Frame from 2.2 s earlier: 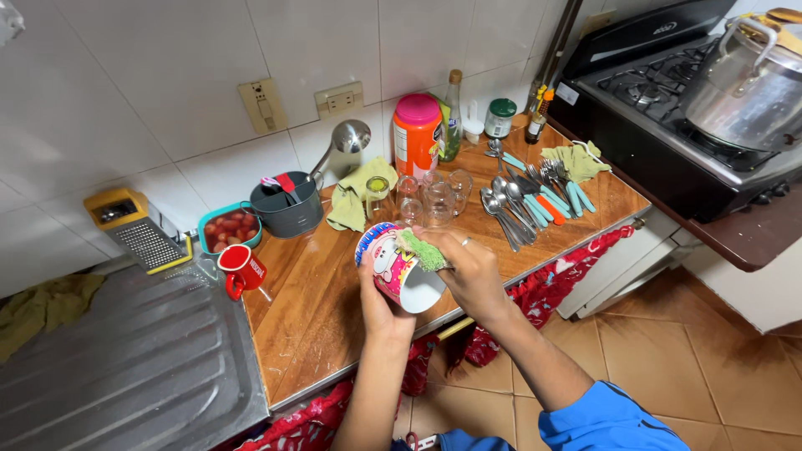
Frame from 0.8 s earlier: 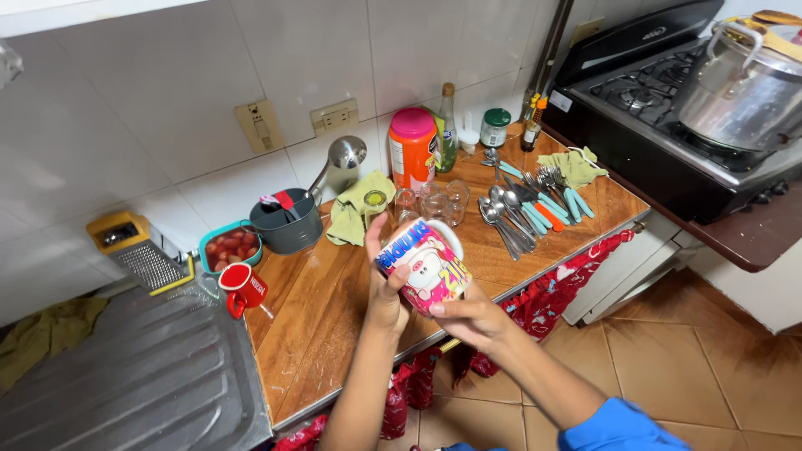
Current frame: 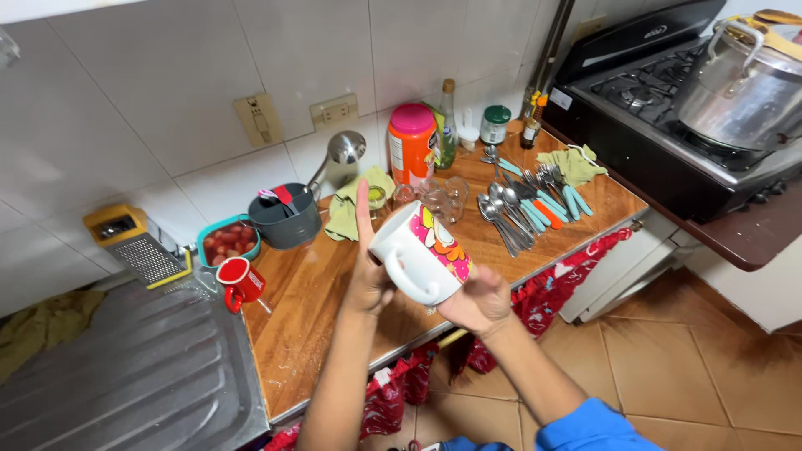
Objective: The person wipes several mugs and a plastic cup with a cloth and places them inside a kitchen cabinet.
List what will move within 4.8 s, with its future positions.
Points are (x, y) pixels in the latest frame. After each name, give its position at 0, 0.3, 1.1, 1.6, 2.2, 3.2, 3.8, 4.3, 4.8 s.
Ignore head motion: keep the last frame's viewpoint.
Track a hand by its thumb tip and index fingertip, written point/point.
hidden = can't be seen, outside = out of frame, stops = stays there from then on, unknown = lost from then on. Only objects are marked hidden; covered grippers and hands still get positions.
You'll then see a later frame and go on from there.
pink cartoon-print mug: (421, 254) (439, 246) (431, 231) (389, 240) (392, 249) (371, 257) (367, 272) (351, 232) (318, 110)
beige, grey and green cloth: hidden hidden hidden (477, 212) (411, 238) (414, 226) (422, 244) (403, 193) (402, 109)
left hand: (410, 272)/(363, 184) (354, 233)/(389, 197) (383, 235)/(396, 185) (375, 212)/(366, 208) (384, 220)/(380, 205) (352, 260)/(335, 207) (371, 264)/(375, 199) (329, 236)/(301, 167) (331, 134)/outside
right hand: (472, 279)/(428, 245) (422, 290)/(430, 250) (419, 281)/(421, 256) (468, 218)/(470, 188) (428, 270)/(404, 238) (425, 217)/(415, 182) (416, 231)/(384, 209) (418, 180)/(403, 155) (402, 75)/(365, 20)

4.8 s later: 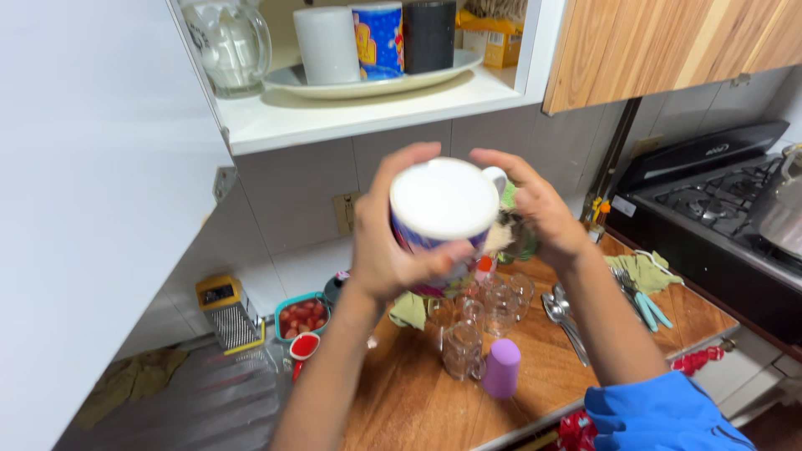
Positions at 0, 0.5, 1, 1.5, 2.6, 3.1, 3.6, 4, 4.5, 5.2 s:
pink cartoon-print mug: (442, 225) (423, 25) (416, 28) (405, 39) hidden hidden hidden hidden hidden hidden
red Nescafé mug: (306, 352) (306, 352) (306, 352) (306, 352) (305, 355) (304, 368) (389, 362) (491, 370) (536, 387) (523, 364)
beige, grey and green cloth: (505, 225) (490, 100) (469, 63) (458, 71) (410, 321) (444, 367) (463, 358) (530, 357) (540, 377) (554, 405)
left hand: (467, 251)/(426, 140) (403, 8)/outside (367, 48)/(342, 2) (367, 59)/(346, 7) (323, 349)/(310, 343) (324, 371)/(304, 338) (395, 352)/(371, 328) (484, 340)/(473, 321) (538, 355)/(526, 332) (486, 339)/(492, 360)
right hand: (512, 202)/(474, 156) (501, 25)/(487, 54) outside/(463, 28) (455, 5)/(448, 34) (412, 319)/(410, 307) (462, 349)/(454, 343) (480, 356)/(481, 347) (496, 395)/(496, 369) (538, 412)/(520, 370) (548, 377)/(541, 376)

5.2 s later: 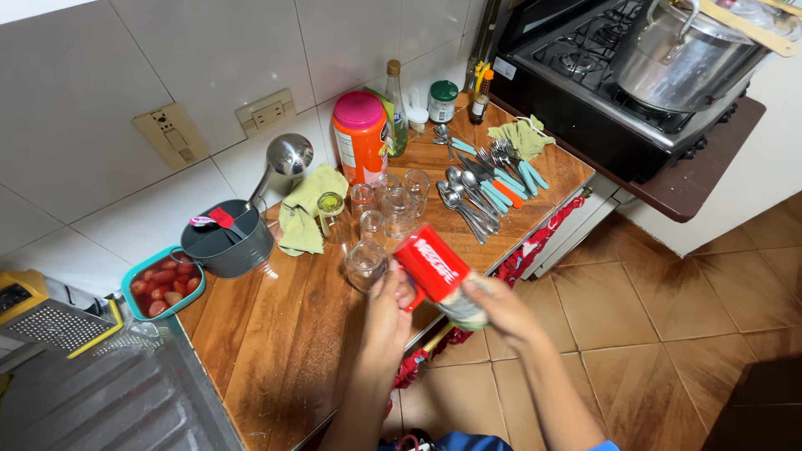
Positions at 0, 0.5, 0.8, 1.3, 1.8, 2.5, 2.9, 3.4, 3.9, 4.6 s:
red Nescafé mug: (430, 263) (419, 251) (424, 276) (397, 275) (439, 298) (395, 279) (372, 259) (403, 301) (393, 312) (394, 317)
beige, grey and green cloth: (465, 306) (445, 257) (435, 254) (440, 277) (433, 237) (431, 266) (400, 314) (401, 227) (411, 237) (419, 233)
left hand: (391, 262)/(401, 282) (421, 282)/(431, 275) (402, 283)/(417, 297) (347, 253)/(366, 287) (389, 265)/(392, 306) (370, 265)/(393, 265) (349, 233)/(348, 232) (390, 263)/(386, 250) (379, 275)/(381, 258) (375, 292)/(371, 259)
right hand: (456, 283)/(449, 279) (440, 288)/(457, 257) (442, 227)/(414, 225) (419, 282)/(414, 240) (469, 272)/(403, 203) (410, 272)/(414, 250) (390, 326)/(384, 288) (404, 236)/(382, 236) (403, 237)/(410, 281) (421, 230)/(400, 240)

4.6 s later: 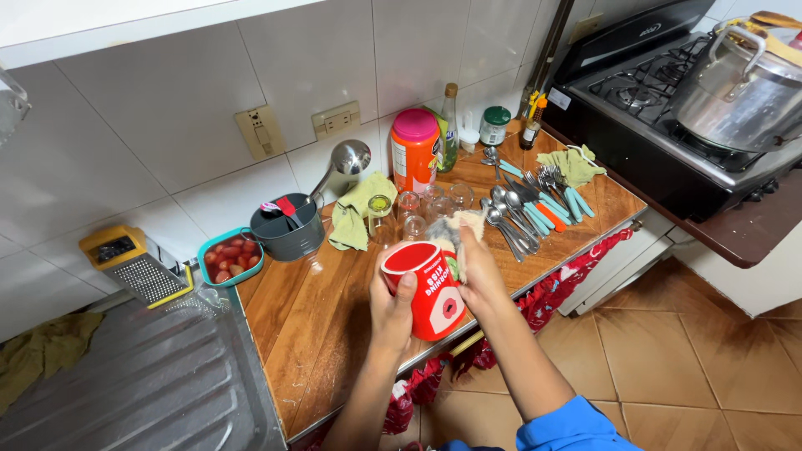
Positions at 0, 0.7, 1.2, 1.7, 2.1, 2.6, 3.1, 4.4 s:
red Nescafé mug: (425, 289) (407, 267) (395, 261) (436, 238) (427, 249) (407, 225) (431, 256) (430, 291)
beige, grey and green cloth: (457, 233) (511, 205) (419, 282) (479, 233) (462, 253) (429, 231) (424, 220) (433, 252)
left hand: (411, 270)/(411, 247) (388, 243)/(391, 232) (405, 239)/(397, 241) (403, 221)/(401, 224) (386, 237)/(392, 262) (395, 243)/(411, 244) (426, 248)/(409, 270) (425, 258)/(417, 271)
right hand: (460, 229)/(439, 237) (552, 183)/(534, 154) (403, 320)/(406, 246) (449, 255)/(452, 242) (435, 275)/(450, 271) (418, 282)/(407, 234) (427, 220)/(410, 208) (433, 260)/(432, 266)

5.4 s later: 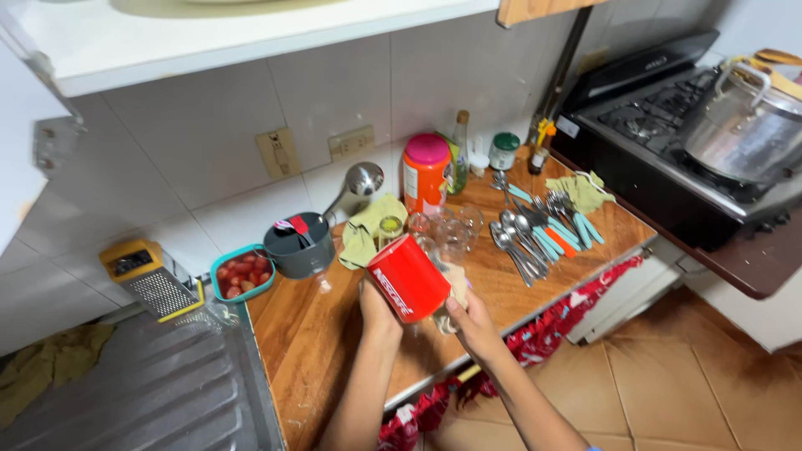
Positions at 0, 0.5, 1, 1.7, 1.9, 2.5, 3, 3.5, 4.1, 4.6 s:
red Nescafé mug: (409, 278) (433, 280) (442, 298) (443, 277) (444, 281) (409, 291) (421, 290) (430, 296) (407, 261) (431, 280)
beige, grey and green cloth: (451, 292) (461, 312) (485, 278) (440, 236) (437, 240) (424, 254) hidden hidden (441, 252) (464, 237)
left hand: (371, 254)/(386, 259) (403, 273)/(421, 273) (421, 262)/(429, 272) (409, 229)/(406, 256) (416, 232)/(411, 261) (405, 226)/(386, 252) (416, 231)/(402, 257) (444, 244)/(433, 262) (356, 232)/(373, 258) (391, 230)/(397, 265)
right hand: (451, 301)/(441, 283) (461, 276)/(447, 254) (460, 312)/(465, 279) (459, 274)/(449, 262) (458, 286)/(449, 284) (430, 315)/(434, 299) (436, 323)/(426, 306) (435, 334)/(425, 314) (444, 282)/(457, 243) (477, 208)/(445, 230)

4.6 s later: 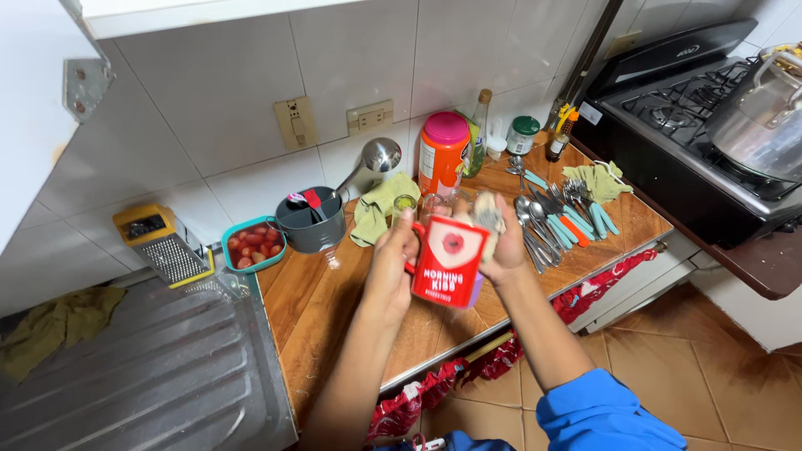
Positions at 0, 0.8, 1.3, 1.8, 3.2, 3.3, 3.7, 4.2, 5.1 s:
red Nescafé mug: (450, 262) (411, 177) outside outside outside outside outside outside outside
beige, grey and green cloth: (486, 219) (478, 185) outside outside outside outside outside outside outside
left hand: (412, 208)/(416, 244) (328, 166)/(353, 205) outside outside outside outside outside outside outside
right hand: (502, 190)/(467, 211) (499, 143)/(475, 161) outside outside outside outside outside outside outside

